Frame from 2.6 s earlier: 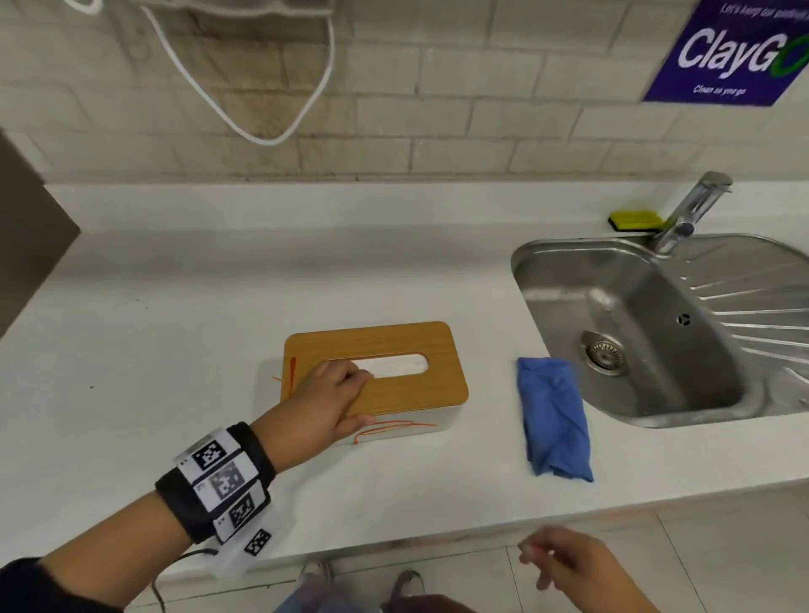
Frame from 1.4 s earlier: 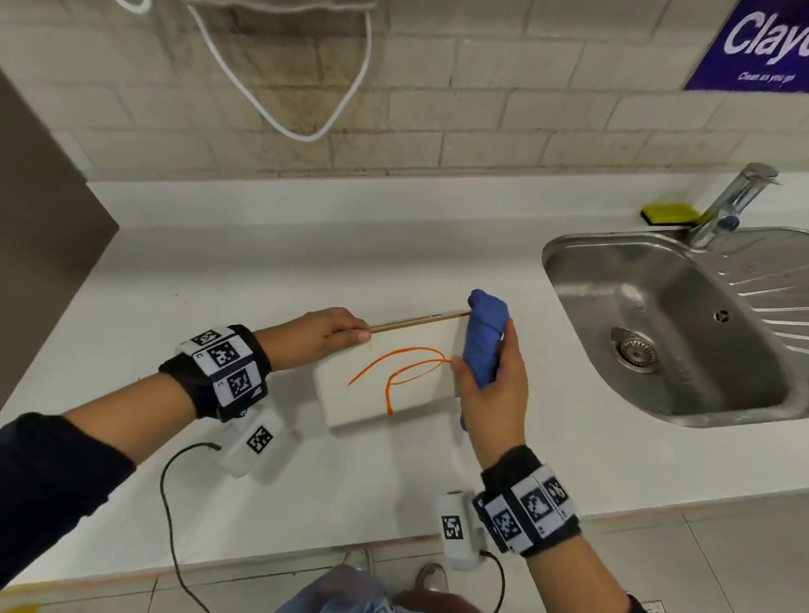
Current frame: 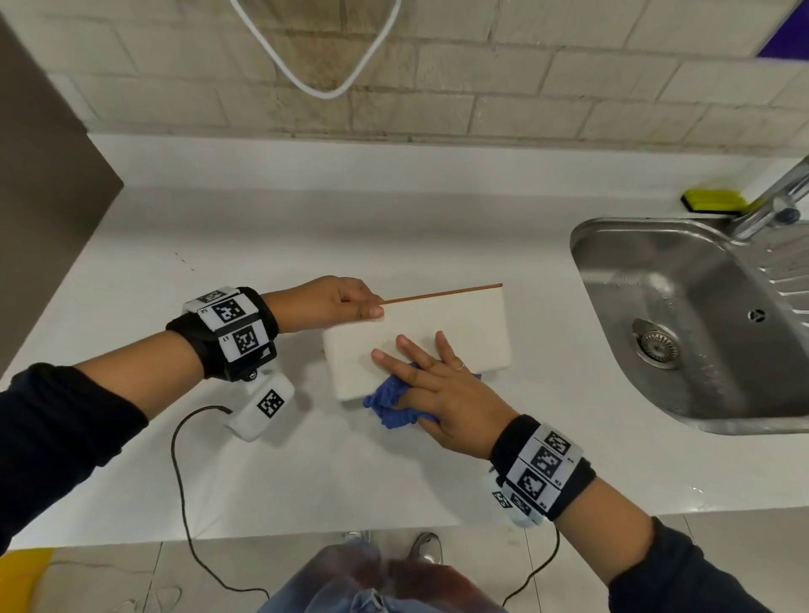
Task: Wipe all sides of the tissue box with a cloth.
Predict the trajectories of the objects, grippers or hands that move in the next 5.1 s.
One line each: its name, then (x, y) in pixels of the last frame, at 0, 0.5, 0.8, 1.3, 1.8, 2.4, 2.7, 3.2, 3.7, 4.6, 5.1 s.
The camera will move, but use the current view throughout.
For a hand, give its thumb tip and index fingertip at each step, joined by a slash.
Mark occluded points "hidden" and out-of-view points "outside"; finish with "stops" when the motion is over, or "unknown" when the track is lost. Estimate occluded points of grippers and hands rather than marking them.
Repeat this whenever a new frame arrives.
white tissue box with wooden lid: (420, 336) (411, 341) (386, 330) (368, 319) (413, 322) (356, 311) (335, 299) (349, 274) (357, 290) (372, 309) (371, 301)
blue cloth: (394, 399) (555, 379) (552, 380) (537, 387) (559, 328) (407, 265) (394, 263) (359, 303) (448, 317) (526, 361) (519, 357)
left hand: (383, 311)/(390, 313) (380, 311)/(386, 310) (341, 350)/(356, 320) (451, 396)/(421, 332) (395, 315)/(389, 292) (337, 271)/(349, 267) (322, 243)/(345, 250) (318, 236)/(340, 249) (327, 247)/(348, 254) (305, 336)/(344, 314) (383, 339)/(362, 309)
right hand: (410, 403)/(396, 407) (574, 372)/(546, 351) (581, 359)/(588, 318) (564, 363)/(547, 348) (552, 348)/(576, 309) (393, 271)/(401, 220) (359, 276)/(343, 239) (335, 345)/(319, 350) (432, 335)/(415, 342) (530, 351)/(552, 334) (540, 358)/(534, 321)

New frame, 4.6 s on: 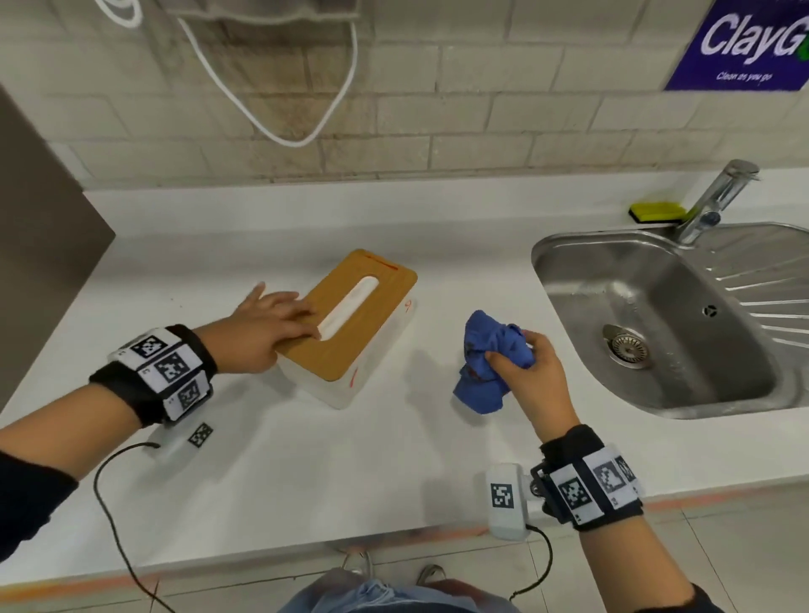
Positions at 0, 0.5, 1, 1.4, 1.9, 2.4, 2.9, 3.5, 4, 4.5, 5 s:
white tissue box with wooden lid: (348, 326) (346, 319) (380, 322) (369, 328) (361, 321) (352, 323) (356, 344) (351, 353) (358, 350) (360, 335) (357, 337)
blue cloth: (490, 361) (484, 358) (351, 350) (337, 343) (294, 381) (430, 360) (434, 325) (415, 355) (494, 343) (491, 364) (484, 376)
left hand: (285, 354)/(322, 332) (359, 352)/(338, 327) (337, 328)/(347, 323) (327, 314)/(344, 307) (336, 316)/(346, 313) (344, 358)/(340, 325) (359, 336)/(355, 318) (352, 343)/(356, 324) (346, 378)/(356, 345) (370, 413)/(366, 337) (364, 386)/(361, 333)
right hand: (491, 351)/(509, 334) (501, 356)/(491, 323) (371, 343)/(356, 324) (331, 366)/(341, 326) (321, 397)/(293, 382) (434, 364)/(424, 347) (456, 339)/(431, 309) (419, 350)/(399, 353) (500, 355)/(511, 325) (515, 358)/(507, 346) (491, 369)/(491, 333)

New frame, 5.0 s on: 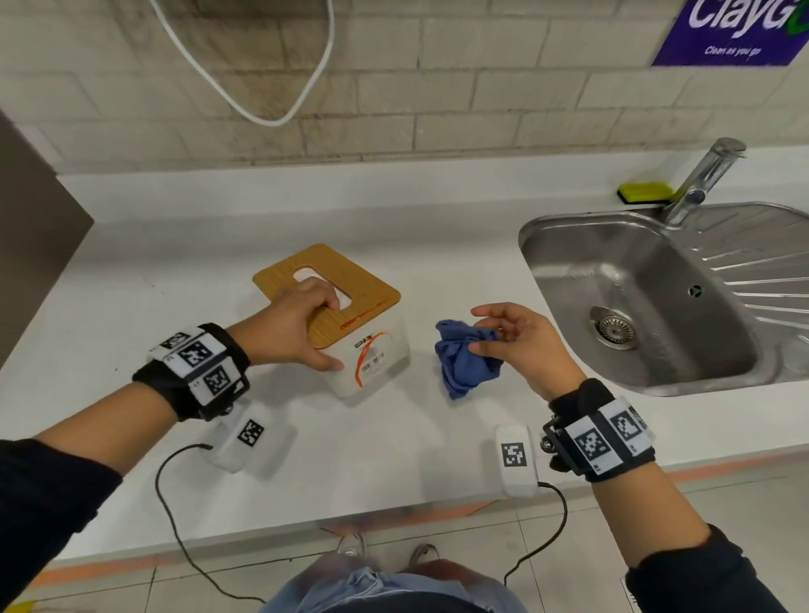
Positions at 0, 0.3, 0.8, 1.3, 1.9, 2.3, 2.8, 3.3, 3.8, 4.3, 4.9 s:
white tissue box with wooden lid: (336, 319) (333, 310) (305, 292) (304, 270) (302, 252) (344, 301) (385, 334) (390, 335) (394, 329) (382, 325) (368, 314)
blue cloth: (465, 356) (398, 318) (338, 265) (306, 296) (366, 326) (496, 322) (533, 334) (468, 295) (457, 333) (504, 346) (320, 296)
left hand: (343, 368)/(341, 315) (315, 335)/(324, 292) (293, 290)/(316, 263) (268, 266)/(302, 246) (258, 248)/(292, 235) (406, 333)/(379, 290) (469, 380)/(428, 311) (357, 368)/(358, 273) (353, 370)/(354, 266) (346, 374)/(335, 260) (313, 366)/(266, 262)
right hand: (472, 350)/(472, 313) (409, 305)/(419, 260) (338, 289)/(339, 241) (313, 314)/(296, 292) (371, 324)/(359, 326) (519, 301)/(519, 291) (531, 331)/(557, 296) (468, 308)/(458, 294) (470, 336)/(447, 331) (510, 320)/(509, 305) (325, 273)/(320, 271)

